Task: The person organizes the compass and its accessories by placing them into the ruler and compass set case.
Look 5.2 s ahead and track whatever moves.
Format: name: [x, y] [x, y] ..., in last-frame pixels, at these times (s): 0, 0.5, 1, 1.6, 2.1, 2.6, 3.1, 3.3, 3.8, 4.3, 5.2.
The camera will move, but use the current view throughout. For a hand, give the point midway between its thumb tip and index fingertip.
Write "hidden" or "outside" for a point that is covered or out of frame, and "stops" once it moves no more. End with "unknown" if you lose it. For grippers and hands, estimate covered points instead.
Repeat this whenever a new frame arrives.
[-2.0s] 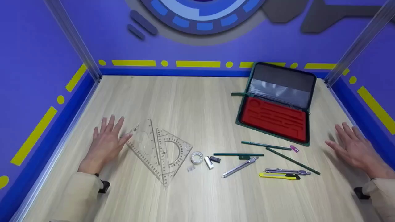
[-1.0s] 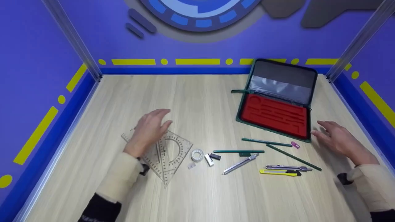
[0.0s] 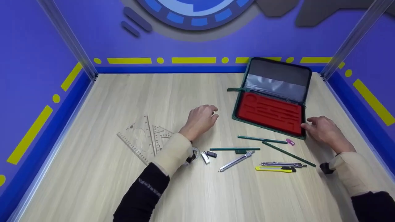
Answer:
green compass set case with red insert: [273, 100] [273, 100] [272, 100] [267, 100] [249, 100] [241, 100] [232, 101] [228, 102] [221, 102] [217, 103] [212, 102]
left hand: [219, 115] [230, 112] [236, 114] [231, 115] [214, 117] [210, 118] [202, 121] [199, 120] [193, 126] [188, 125] [186, 125]
right hand: [308, 126] [306, 123] [303, 124] [295, 123] [278, 120] [271, 120] [263, 121] [259, 121] [253, 121] [248, 121] [243, 121]

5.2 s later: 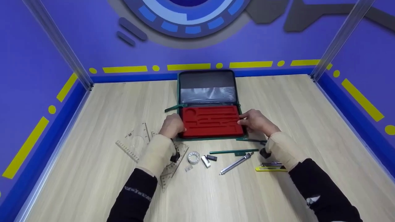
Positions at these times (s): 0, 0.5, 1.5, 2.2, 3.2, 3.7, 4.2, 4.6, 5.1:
green pencil: [259, 141] [259, 141] [259, 141] [259, 141] [259, 141] [260, 141] [260, 137] [259, 128] [244, 122]
right hand: [240, 123] [240, 124] [254, 129] [271, 140] [274, 145] [272, 144] [273, 140] [271, 131] [258, 126]

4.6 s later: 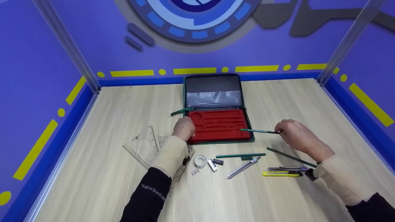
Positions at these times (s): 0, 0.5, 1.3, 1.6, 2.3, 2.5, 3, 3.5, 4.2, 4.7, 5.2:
green pencil: [266, 132] [251, 126] [228, 127] [224, 129] [219, 133] stops
right hand: [278, 136] [265, 130] [243, 128] [240, 131] [234, 133] [232, 133] [232, 132] [232, 132] [251, 130] [276, 140] [291, 155]

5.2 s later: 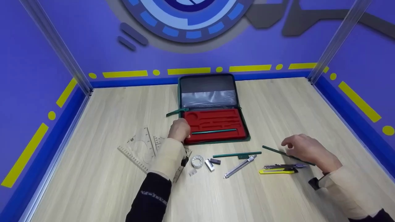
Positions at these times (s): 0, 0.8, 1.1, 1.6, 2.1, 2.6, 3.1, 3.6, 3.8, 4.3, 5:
green pencil: [289, 155] [284, 153] [283, 153] [282, 148] [275, 137] [261, 130] [246, 125] [229, 128] [224, 129] [213, 131] [211, 131]
right hand: [285, 152] [289, 158] [290, 158] [286, 151] [279, 140] [265, 132] [250, 126] [237, 128] [231, 130] [223, 133] [218, 134]

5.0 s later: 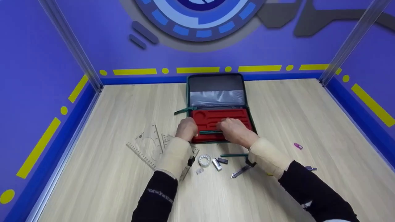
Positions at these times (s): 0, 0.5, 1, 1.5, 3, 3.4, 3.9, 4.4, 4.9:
green pencil: [243, 155] [243, 155] [243, 155] [243, 155] [243, 155] [239, 155] [238, 154] [238, 146] [238, 136]
right hand: [226, 133] [225, 133] [226, 134] [227, 132] [243, 158] [241, 157] [241, 155] [240, 147] [239, 137]

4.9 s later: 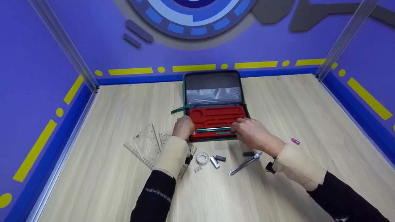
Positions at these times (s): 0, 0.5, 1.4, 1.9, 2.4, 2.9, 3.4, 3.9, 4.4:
green pencil: [235, 133] [232, 127] [221, 128] [217, 129] [212, 129] [212, 129] [212, 129] [212, 129] [218, 128]
right hand: [237, 134] [234, 127] [225, 129] [222, 132] [220, 134] [217, 133] [217, 133] [217, 133] [223, 128]

